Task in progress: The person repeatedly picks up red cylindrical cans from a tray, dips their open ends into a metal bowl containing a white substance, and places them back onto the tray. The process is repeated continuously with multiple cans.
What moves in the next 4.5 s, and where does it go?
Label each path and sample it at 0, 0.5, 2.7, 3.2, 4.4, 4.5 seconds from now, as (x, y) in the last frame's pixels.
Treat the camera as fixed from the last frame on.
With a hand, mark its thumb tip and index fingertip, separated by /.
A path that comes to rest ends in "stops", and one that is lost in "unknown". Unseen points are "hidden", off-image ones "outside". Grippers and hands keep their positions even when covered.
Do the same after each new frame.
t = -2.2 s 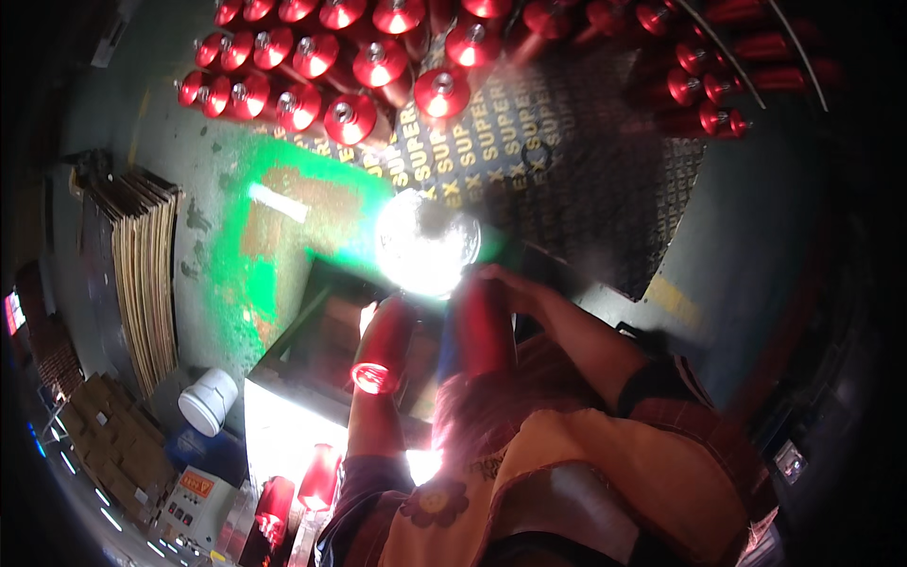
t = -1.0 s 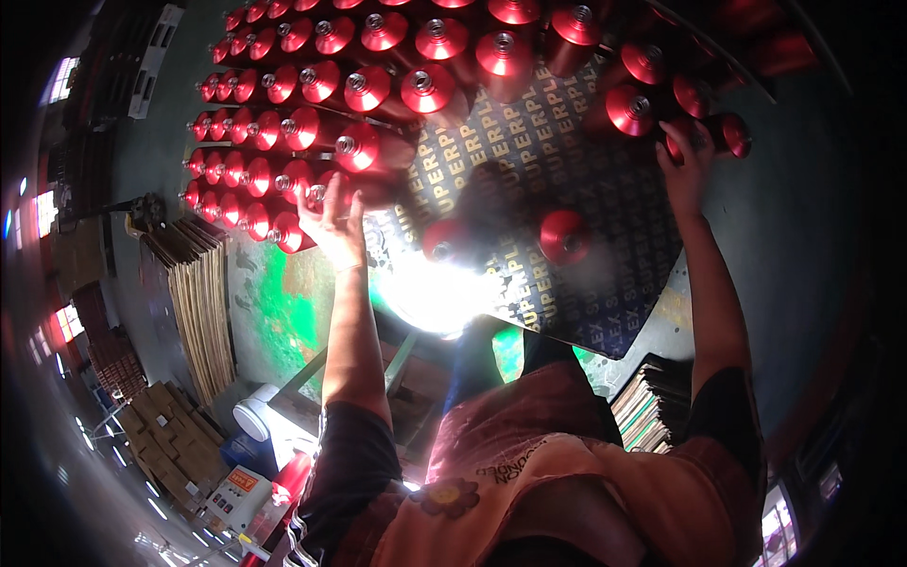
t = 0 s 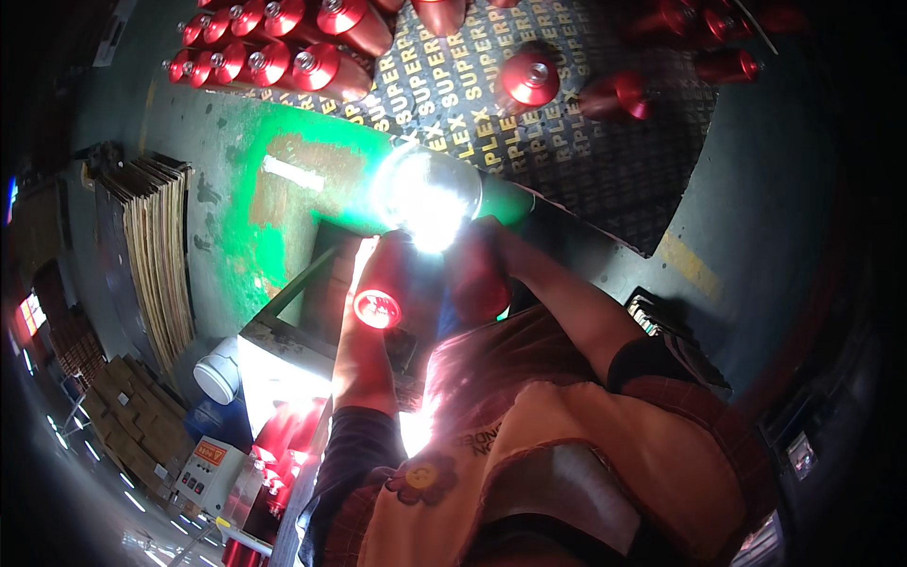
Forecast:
red metal can: (383, 281) (380, 286) (445, 77) stops
red metal can: (479, 276) (473, 267) (634, 156) stops
red metal can: (327, 69) (327, 69) (358, 267) (354, 279) (574, 153) (574, 153)
red metal can: hidden hidden (492, 268) (466, 275) (701, 163) (701, 163)
left hand: (381, 242)/(397, 240) (380, 243)/(395, 235) (369, 234)/(394, 223) (345, 248)/(369, 230) (676, 17)/(697, 4) (675, 18)/(693, 4)
right hand: (471, 224)/(454, 225) (458, 232)/(446, 224) (474, 221)/(462, 231) (463, 235)/(448, 236) (689, 33)/(697, 13) (687, 33)/(694, 14)

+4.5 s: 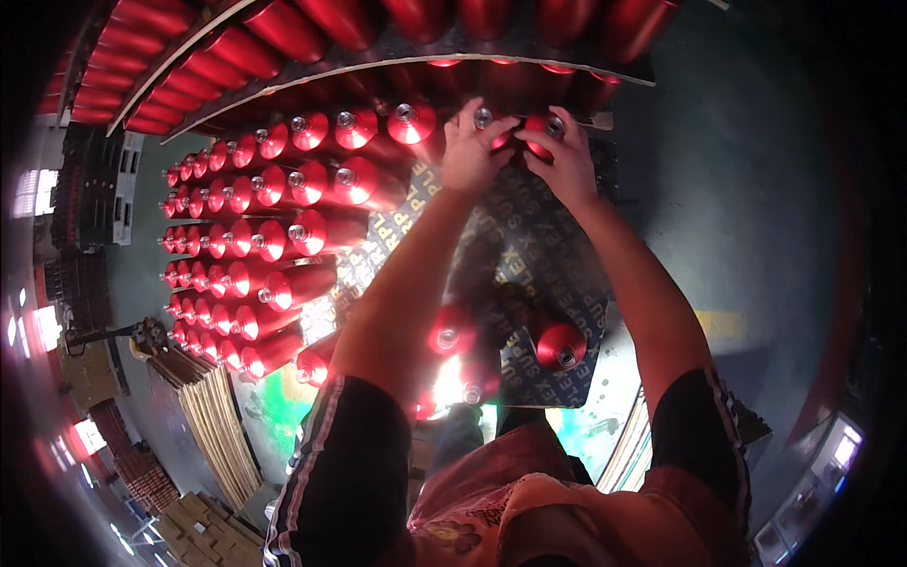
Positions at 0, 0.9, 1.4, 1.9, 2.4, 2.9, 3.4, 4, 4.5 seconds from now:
red metal can: (492, 133) (340, 475) (348, 465) (330, 337) (392, 265) (401, 258) stops
red metal can: (541, 137) (414, 478) (397, 473) (487, 275) (506, 226) (504, 237) stops
red metal can: hidden hidden hidden hidden (276, 292) (286, 284) (283, 425) (334, 454) (428, 455)
red metal can: hidden hidden hidden hidden hidden (423, 120) (413, 378) (375, 445) (539, 429)
left hand: (507, 153)/(517, 117) (329, 452)/(342, 442) (343, 447)/(350, 438) (270, 337)/(259, 306) (393, 290)/(387, 269) (313, 286)/(295, 267) (243, 427)/(242, 397) (339, 433)/(352, 426) (390, 438)/(392, 419)
right hand: (531, 158)/(523, 130) (406, 441)/(390, 446) (378, 454)/(376, 454) (533, 266)/(532, 210) (498, 238)/(478, 212) (416, 136)/(401, 109) (430, 312)/(401, 297) (382, 419)/(349, 447) (547, 425)/(552, 405)

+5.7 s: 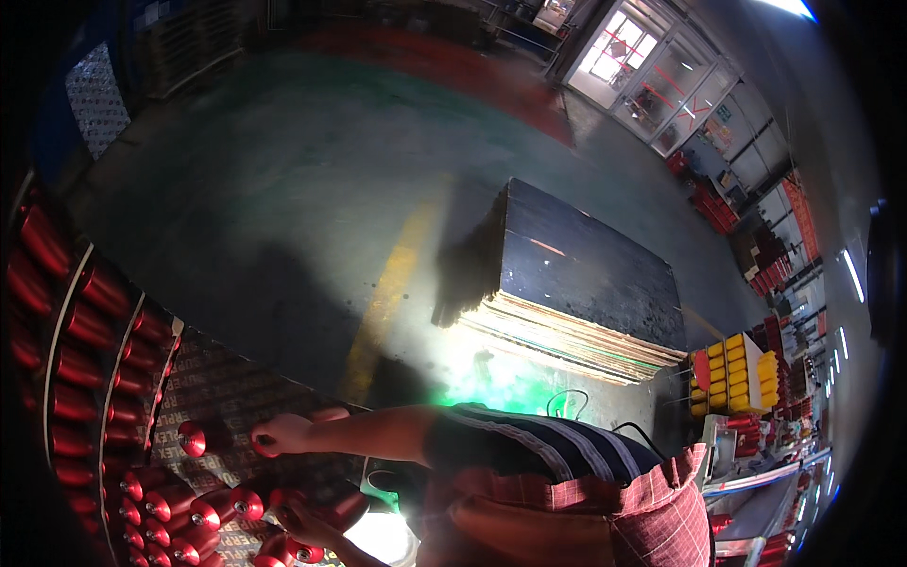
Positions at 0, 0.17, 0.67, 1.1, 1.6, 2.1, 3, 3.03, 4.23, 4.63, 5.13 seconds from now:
red metal can: (266, 560) (266, 560) (266, 560) (266, 560) (266, 560) (266, 560) (266, 560) (266, 560) (266, 560) (267, 555) outside
red metal can: (241, 496) (241, 496) (241, 496) (241, 496) (241, 496) (241, 496) (241, 496) (241, 496) (241, 496) (252, 485) (471, 519)
red metal can: hidden hidden hidden hidden hidden hidden hidden hidden outside outside (591, 552)
red metal can: (288, 506) (287, 502) (456, 560) (664, 522) (703, 541) outside outside outside hidden hidden hidden
red metal can: hidden hidden hidden hidden hidden hidden hidden hidden (282, 510) (293, 471) (482, 470)
red metal can: (266, 441) (270, 439) (426, 492) (596, 497) (668, 559) outside outside outside hidden hidden hidden
red metal can: (340, 513) (341, 511) (498, 545) (615, 538) (703, 513) (711, 535) outside outside hidden hidden hidden
red metal can: (326, 417) (329, 418) (475, 467) (615, 468) (685, 540) outside outside outside hidden hidden hidden
left hand: (289, 501)/(276, 500) (290, 496)/(282, 493) (481, 552)/(470, 553) (663, 518)/(655, 530) (703, 536)/(701, 542) (719, 558)/outside outside outside outside (279, 550)/(269, 550) (556, 562)/outside
right hand: (267, 454)/(255, 439) (272, 453)/(262, 442) (445, 476)/(433, 478) (602, 486)/(596, 499) (679, 550)/(676, 558) outside (513, 494)/(499, 500) (504, 492)/(490, 498) (281, 530)/(264, 523) (258, 490)/(250, 482) (475, 506)/(468, 516)

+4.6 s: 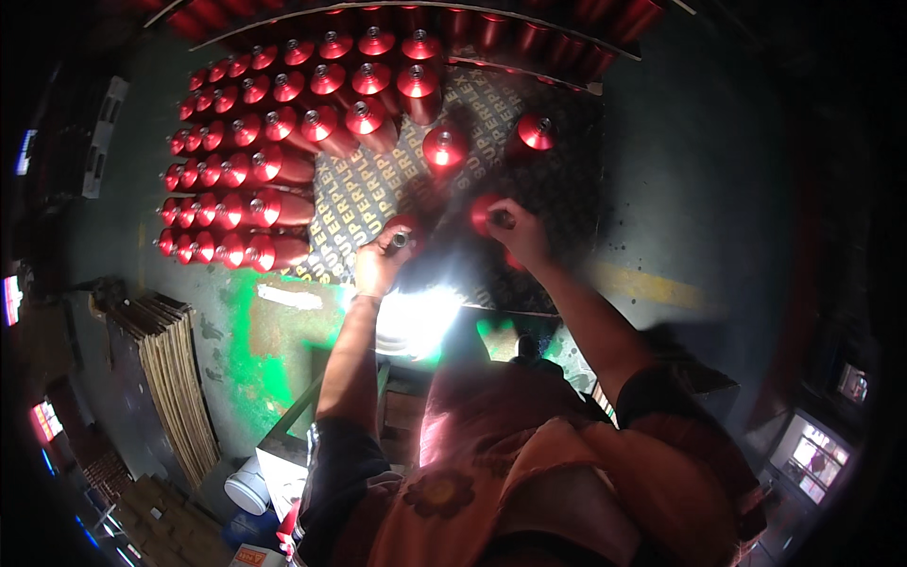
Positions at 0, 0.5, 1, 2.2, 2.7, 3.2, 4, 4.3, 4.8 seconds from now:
red metal can: (401, 237) (458, 514) outside outside hidden hidden hidden hidden hidden
red metal can: (489, 215) (514, 442) outside (382, 556) hidden hidden hidden hidden hidden
red metal can: (396, 400) (474, 542) outside outside hidden hidden hidden hidden hidden
red metal can: (516, 258) (556, 433) (463, 564) (352, 540) hidden hidden hidden hidden hidden
red metal can: hidden hidden hidden hidden hidden (377, 116) (335, 372) (353, 394) (342, 391)
red metal can: hidden hidden hidden hidden hidden (415, 98) (410, 248) (426, 327) (394, 354)
left hand: (410, 247)/(404, 235) (456, 510)/(446, 501) outside (406, 538)/(410, 529) (364, 342)/(359, 330) (395, 136)/(390, 112) (322, 341)/(315, 327) (372, 363)/(373, 350) (330, 374)/(341, 358)
right hand: (487, 224)/(491, 213) (529, 442)/(521, 439) outside (442, 488)/(428, 480) (497, 290)/(488, 264) (414, 120)/(397, 97) (412, 185)/(390, 189) (391, 318)/(394, 310) (379, 326)/(368, 323)

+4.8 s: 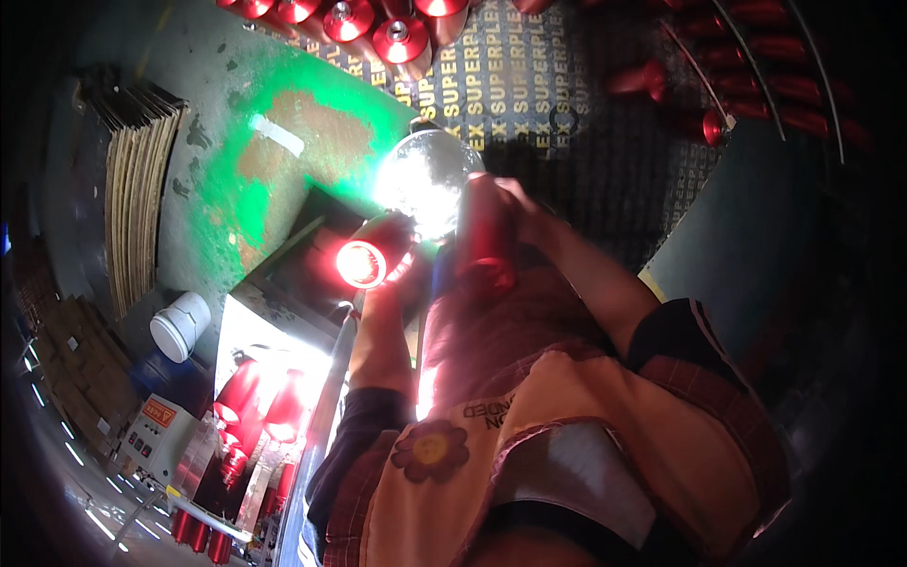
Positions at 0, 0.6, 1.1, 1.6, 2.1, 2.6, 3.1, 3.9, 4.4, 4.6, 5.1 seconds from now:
red metal can: (376, 251) (500, 86) (514, 90) stops
red metal can: (486, 234) (578, 118) (573, 112) stops
red metal can: hidden (403, 41) (385, 48) (387, 61) (380, 252) (353, 258) (555, 201) (628, 167) stops
red metal can: hidden outside outside outside (517, 231) (461, 252) (644, 197) (672, 191) stops
red metal can: hidden hidden hidden hidden hidden hidden outside outside outside (528, 18) (382, 253)
red metal can: hidden hidden hidden hidden hidden hidden hidden outside (684, 16) (709, 69) (477, 270)
left hand: (363, 224)/(388, 210) (521, 108)/(530, 83) (409, 83)/(404, 46) (403, 73)/(384, 47) (384, 211)/(379, 199) (346, 224)/(370, 210) (549, 203)/(557, 165) (555, 6)/outside outside outside (424, 207)/(420, 193)
right hand: (488, 195)/(470, 184) (558, 145)/(557, 122) (596, 4)/outside outside (500, 164)/(480, 155) (445, 210)/(429, 213) (650, 205)/(665, 182) (649, 8)/outside (686, 21)/(697, 6) (745, 89)/(748, 66) (485, 243)/(472, 233)

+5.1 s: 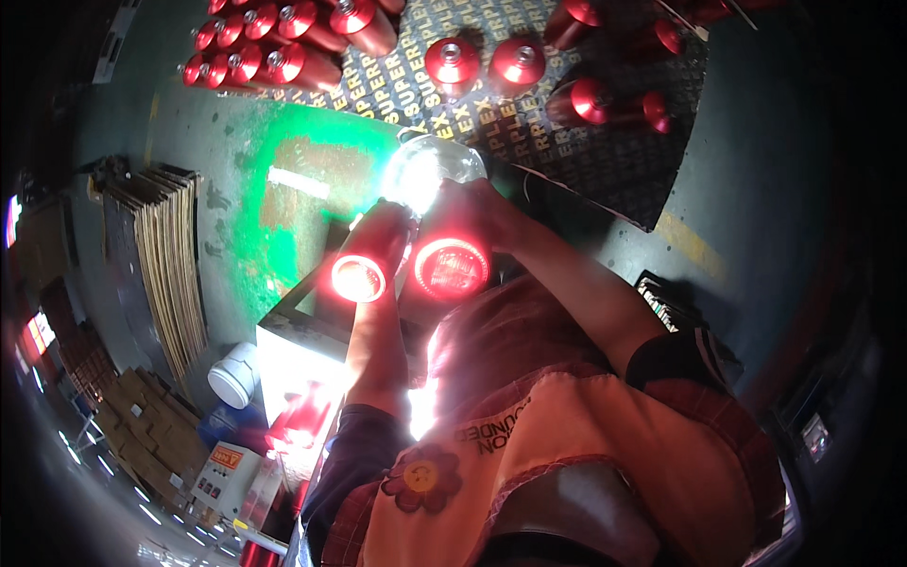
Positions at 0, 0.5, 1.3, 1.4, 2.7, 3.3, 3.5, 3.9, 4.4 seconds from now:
red metal can: (581, 102) (581, 102) (581, 102) (581, 102) (510, 431) (405, 541) (371, 529) (367, 518) (376, 508)
red metal can: (641, 112) (641, 112) (641, 112) (641, 112) (579, 335) (435, 520) (382, 526) (373, 516) (386, 499)
red metal can: (370, 252) (364, 260) (553, 125) (555, 122) hidden (427, 553) (392, 540) (388, 540) (326, 536)
red metal can: (453, 244) (451, 258) (637, 169) (641, 168) (608, 354) (446, 503) (405, 528) (391, 518) (390, 494)
left hand: (404, 202)/(399, 191) (360, 233)/(381, 214) (552, 151)/(561, 135) (558, 151)/(563, 135) (515, 446)/(504, 430) (409, 537)/(403, 536) (376, 526)/(370, 524) (372, 524)/(362, 519) (295, 544)/(286, 538)
right hand: (454, 215)/(439, 209) (463, 227)/(442, 208) (625, 184)/(625, 164) (627, 181)/(628, 162) (597, 343)/(592, 333) (445, 522)/(433, 522) (392, 530)/(382, 526) (378, 518)/(364, 513) (383, 491)/(369, 491)

